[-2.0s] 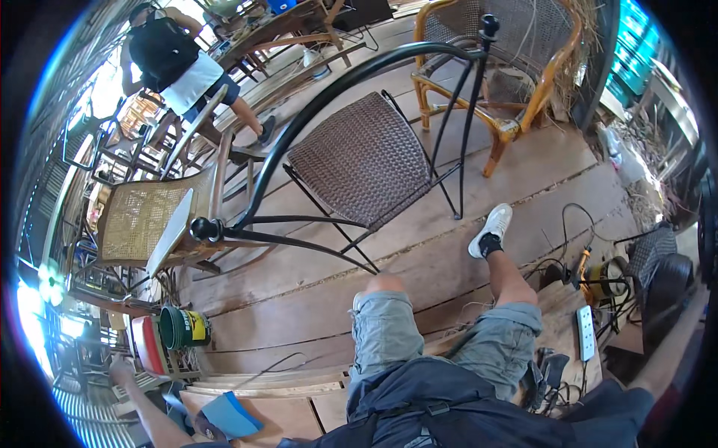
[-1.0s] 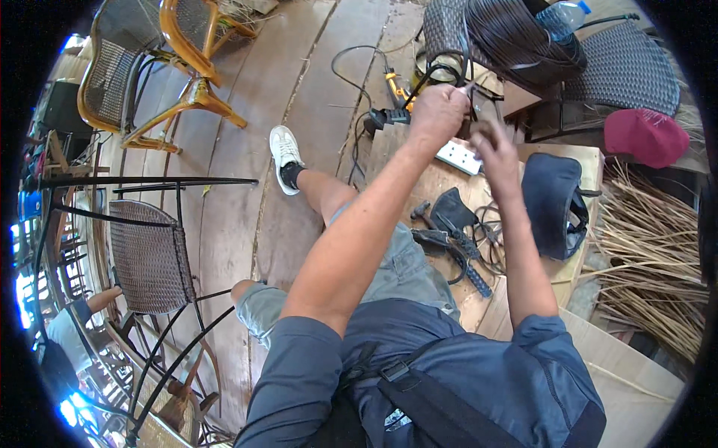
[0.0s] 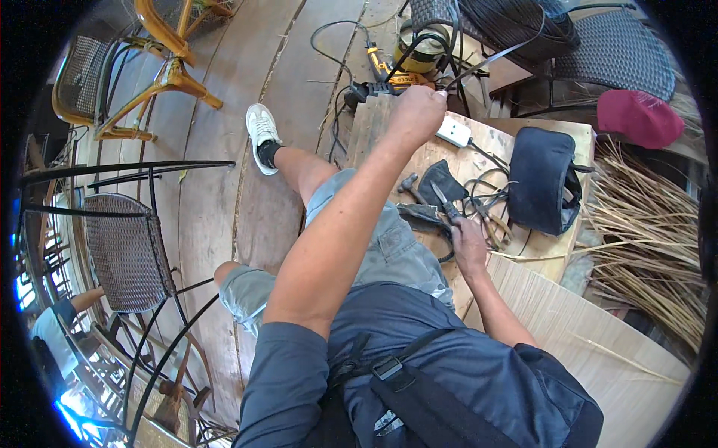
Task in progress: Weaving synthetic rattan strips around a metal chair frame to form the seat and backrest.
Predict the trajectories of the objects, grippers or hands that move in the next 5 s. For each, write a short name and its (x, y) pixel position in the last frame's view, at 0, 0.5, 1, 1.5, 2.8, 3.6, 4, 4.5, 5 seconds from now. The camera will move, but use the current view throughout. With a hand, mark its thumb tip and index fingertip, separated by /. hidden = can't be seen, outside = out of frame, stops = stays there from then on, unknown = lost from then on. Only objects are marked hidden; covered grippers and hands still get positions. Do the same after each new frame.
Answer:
dark brown synthetic rattan strip: (449, 86) (444, 94) (427, 107) (248, 274) (264, 281) (114, 323) (116, 382) (121, 393) (117, 391)
black-handled scissors: (452, 215) (445, 222) (459, 227) (481, 178) hidden hidden hidden hidden hidden
left hand: (443, 93)/(438, 109) (435, 101)/(427, 113) (416, 114)/(409, 119) (456, 121)/(447, 112) (231, 388)/(230, 382) (148, 428)/(134, 423) (139, 404)/(123, 395) (136, 421)/(124, 410) (121, 402)/(111, 395)
right hand: (455, 230)/(456, 221) (450, 229)/(457, 223) (457, 219)/(448, 206) (472, 123)/(470, 133) (250, 41)/(243, 44) (123, 323)/(113, 323) (94, 365)/(100, 362) (112, 370)/(119, 380) (112, 386)/(109, 380)

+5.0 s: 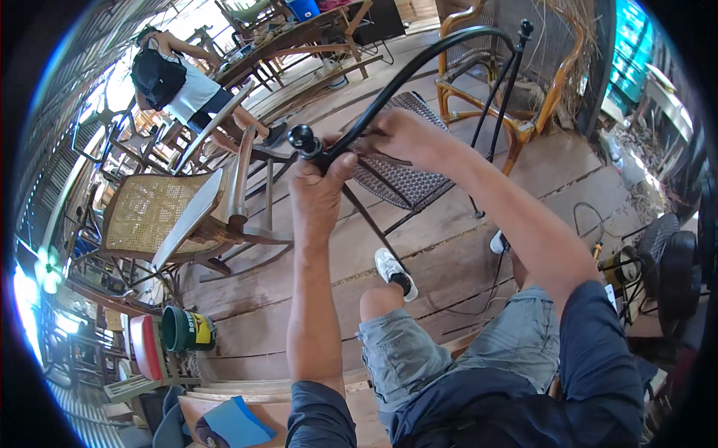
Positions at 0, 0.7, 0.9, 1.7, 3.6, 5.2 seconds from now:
dark brown synthetic rattan strip: (357, 150) (508, 203) (499, 184) (425, 192) (440, 189) (419, 190)
left hand: (352, 154)/(342, 138) (360, 144)/(350, 135) (364, 149)/(357, 138) (356, 154)/(343, 138) (404, 173)/(389, 151) (403, 180)/(389, 157)
right hand: (366, 143)/(361, 140) (358, 124)/(361, 109) (326, 88)/(319, 80) (510, 250)/(501, 254) (493, 160)/(484, 141) (447, 206)/(436, 206)

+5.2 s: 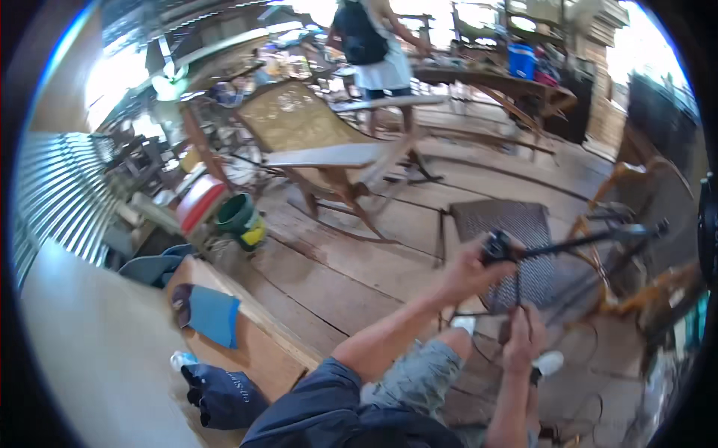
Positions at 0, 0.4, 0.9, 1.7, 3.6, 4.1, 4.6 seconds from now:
dark brown synthetic rattan strip: (517, 286) (514, 282) (500, 289) (518, 271) (534, 282) (560, 312) (552, 299)
left hand: (516, 271)/(520, 250) (497, 262)/(495, 250) (509, 255)/(511, 233) (512, 256)/(512, 244) (531, 247)/(529, 252) (536, 245)/(526, 256) (523, 245)/(519, 250)
right hand: (523, 311)/(516, 304) (519, 304)/(507, 302) (501, 309)/(490, 315) (545, 239)/(546, 227) (534, 314)/(535, 310) outside (584, 370)/(591, 358)

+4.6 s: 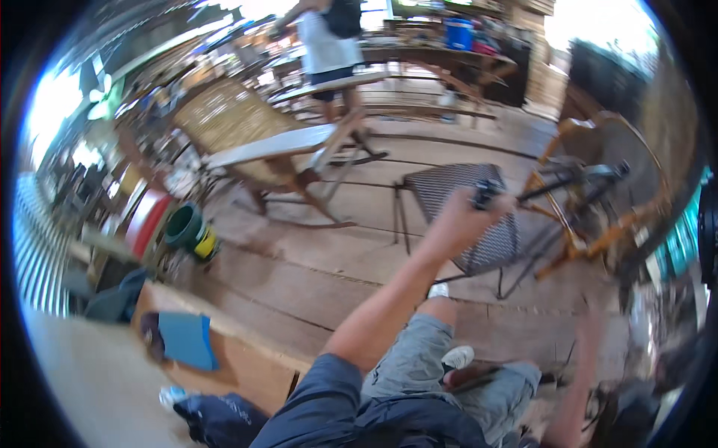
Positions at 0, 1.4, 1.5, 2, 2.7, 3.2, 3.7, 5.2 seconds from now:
dark brown synthetic rattan strip: (538, 252) (501, 234) (503, 240) (493, 229) (502, 244) (494, 214) (503, 221) (509, 180)
left hand: (509, 203)/(504, 209) (484, 230)/(485, 199) (481, 224)/(485, 194) (489, 213)/(496, 191) (497, 210)/(500, 189) (496, 208)/(488, 191) (463, 217)/(465, 194) (498, 197)/(500, 179)
right hand: (580, 315)/(584, 303) (537, 246)/(519, 256) (537, 243)/(522, 259) (518, 213)/(514, 217) (516, 204)/(509, 212) (501, 209)/(495, 216) (507, 234)/(500, 234) (513, 161)/(519, 156)

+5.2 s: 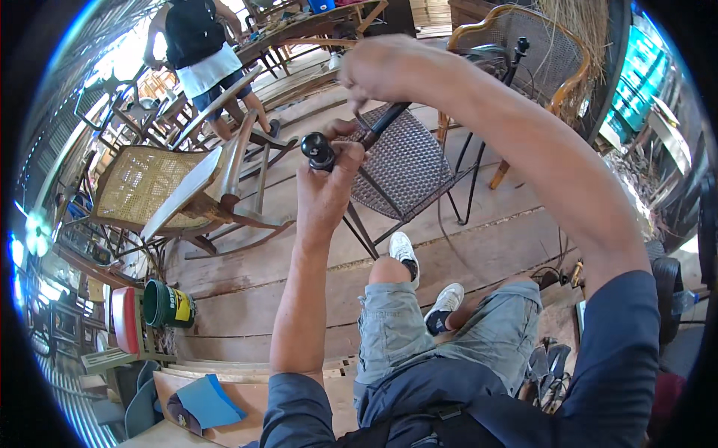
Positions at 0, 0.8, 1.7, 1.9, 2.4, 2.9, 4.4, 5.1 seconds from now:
dark brown synthetic rattan strip: (362, 121) (370, 123) (406, 155) (369, 138) (393, 132) (386, 106) (421, 178) (462, 157)
left hand: (353, 146)/(352, 126) (361, 147)/(365, 119) (365, 165)/(377, 127) (363, 159)/(366, 123) (360, 176)/(376, 118) (368, 163)/(373, 114) (377, 127)/(363, 119) (374, 150)/(365, 126)
right hand: (359, 99)/(366, 90) (362, 103)/(372, 90) (420, 181)/(414, 170) (382, 117)/(380, 104) (403, 133)/(410, 122) (389, 99)/(406, 84) (552, 285)/(552, 282) (467, 180)/(434, 174)

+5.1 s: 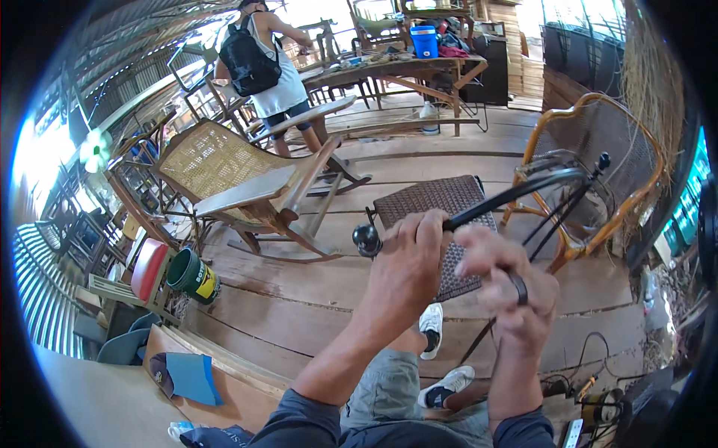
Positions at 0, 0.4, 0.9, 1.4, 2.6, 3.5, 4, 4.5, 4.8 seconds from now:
dark brown synthetic rattan strip: (517, 286) (462, 272) (467, 250) (437, 167) (458, 200) (475, 198) (501, 229) (491, 271) (464, 310)
left hand: (442, 242)/(442, 217) (442, 256)/(440, 227) (443, 226)/(439, 198) (456, 225)/(453, 199) (458, 219)/(453, 191) (474, 215)/(465, 192) (486, 207)/(474, 206) (486, 212)/(471, 203) (487, 216)/(469, 209)
right hand: (509, 320)/(484, 301) (486, 338)/(470, 327) (479, 281)/(491, 250) (440, 143)/(453, 140) (469, 191)/(477, 189) (479, 191)/(482, 172) (486, 265)/(494, 243) (505, 277)/(493, 268) (490, 327)/(470, 330)

